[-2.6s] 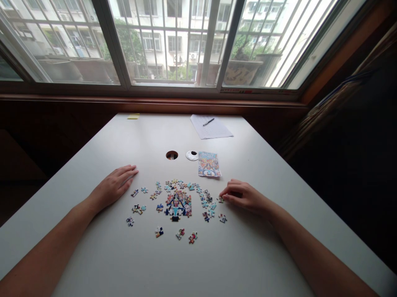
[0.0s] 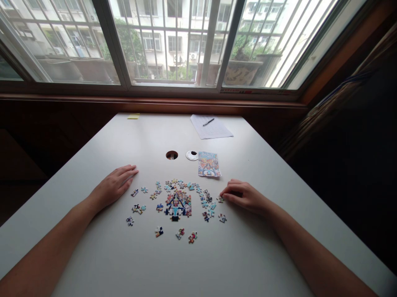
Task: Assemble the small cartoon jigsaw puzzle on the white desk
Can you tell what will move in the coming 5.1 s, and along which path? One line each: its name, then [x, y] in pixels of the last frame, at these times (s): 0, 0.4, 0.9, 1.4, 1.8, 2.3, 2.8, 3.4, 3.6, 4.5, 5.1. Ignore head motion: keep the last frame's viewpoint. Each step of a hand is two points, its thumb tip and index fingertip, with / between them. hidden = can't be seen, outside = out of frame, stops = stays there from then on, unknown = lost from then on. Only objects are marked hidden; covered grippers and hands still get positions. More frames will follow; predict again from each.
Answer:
right hand: [224, 196]/[221, 198] [224, 196]/[221, 198] [224, 196]/[221, 198] [225, 196]/[221, 197] [225, 196]/[222, 198] [225, 196]/[222, 198] [224, 196]/[221, 197] [225, 196]/[221, 198] [224, 196]/[221, 198] [226, 196]/[220, 196] [223, 204]/[219, 203]

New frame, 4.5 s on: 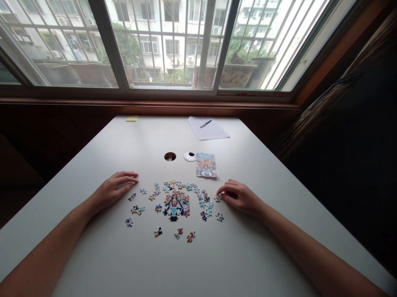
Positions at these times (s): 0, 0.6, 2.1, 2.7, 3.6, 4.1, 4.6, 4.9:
pale multicolored puzzle piece: [218, 198] [215, 203] [216, 205] [217, 210] stops
right hand: [223, 195]/[218, 196] [220, 203]/[217, 202] [220, 207]/[215, 205] [221, 213]/[218, 209] [222, 221]/[215, 206] [218, 224]/[213, 205] [217, 221]/[211, 204] [217, 220]/[211, 204]

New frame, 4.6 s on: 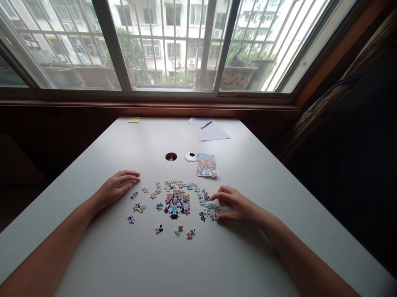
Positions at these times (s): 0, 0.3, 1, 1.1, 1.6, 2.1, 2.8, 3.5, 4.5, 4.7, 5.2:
navy, white and yellow puzzle piece: [159, 229] [159, 229] [159, 229] [159, 229] [159, 229] [159, 229] [159, 229] [159, 229] [159, 229] [159, 229] [175, 230]
right hand: [217, 219]/[211, 203] [217, 219]/[211, 203] [217, 217]/[211, 202] [217, 217]/[211, 202] [216, 217]/[210, 202] [217, 217]/[210, 203] [218, 220]/[212, 212] [218, 220]/[213, 215] [185, 245]/[177, 233] [161, 261]/[156, 232] [178, 249]/[172, 236]

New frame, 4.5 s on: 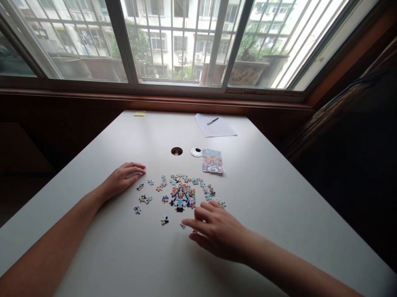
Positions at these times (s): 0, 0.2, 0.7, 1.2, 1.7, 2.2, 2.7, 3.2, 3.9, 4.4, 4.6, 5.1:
navy, white and yellow puzzle piece: [164, 220] [164, 220] [180, 222] [194, 220] [194, 221] [191, 215] [190, 215] [192, 205] [185, 208] stops
green and red puzzle piece: [184, 224] [185, 224] [188, 225] hidden hidden hidden hidden [201, 226] stops
left hand: [141, 176]/[146, 174] [141, 176]/[146, 174] [141, 176]/[146, 174] [142, 176]/[146, 174] [141, 176]/[146, 174] [142, 176]/[146, 174] [142, 176]/[146, 174] [140, 173]/[146, 173] [165, 209]/[180, 210] stops
right hand: [191, 237]/[183, 225] [167, 251]/[162, 223] [184, 241]/[177, 228] [203, 229]/[199, 224] [195, 224]/[197, 224] [192, 218]/[189, 216] [193, 218]/[189, 216] [196, 210]/[194, 207] [188, 208]/[185, 210] [189, 208]/[183, 207] [189, 209]/[183, 208] [200, 204]/[192, 202]

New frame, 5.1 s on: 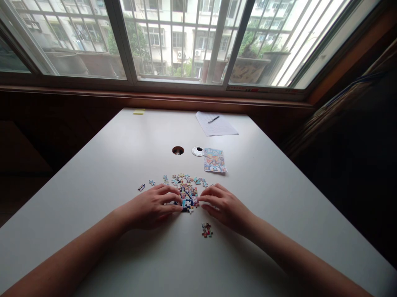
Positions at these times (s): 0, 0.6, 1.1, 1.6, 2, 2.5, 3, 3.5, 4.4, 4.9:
navy, white and yellow puzzle piece: [190, 209] [189, 207] [189, 208] [189, 209] [190, 209] [195, 219] [193, 219] [192, 218] [191, 211] [189, 208]
right hand: [204, 205]/[196, 203] [196, 216]/[191, 212] [195, 216]/[190, 210] [191, 214]/[191, 208] [194, 211]/[196, 214] [200, 210]/[200, 217] [202, 219]/[193, 226] [194, 219]/[191, 219] [195, 214]/[191, 211] [191, 211]/[191, 206]

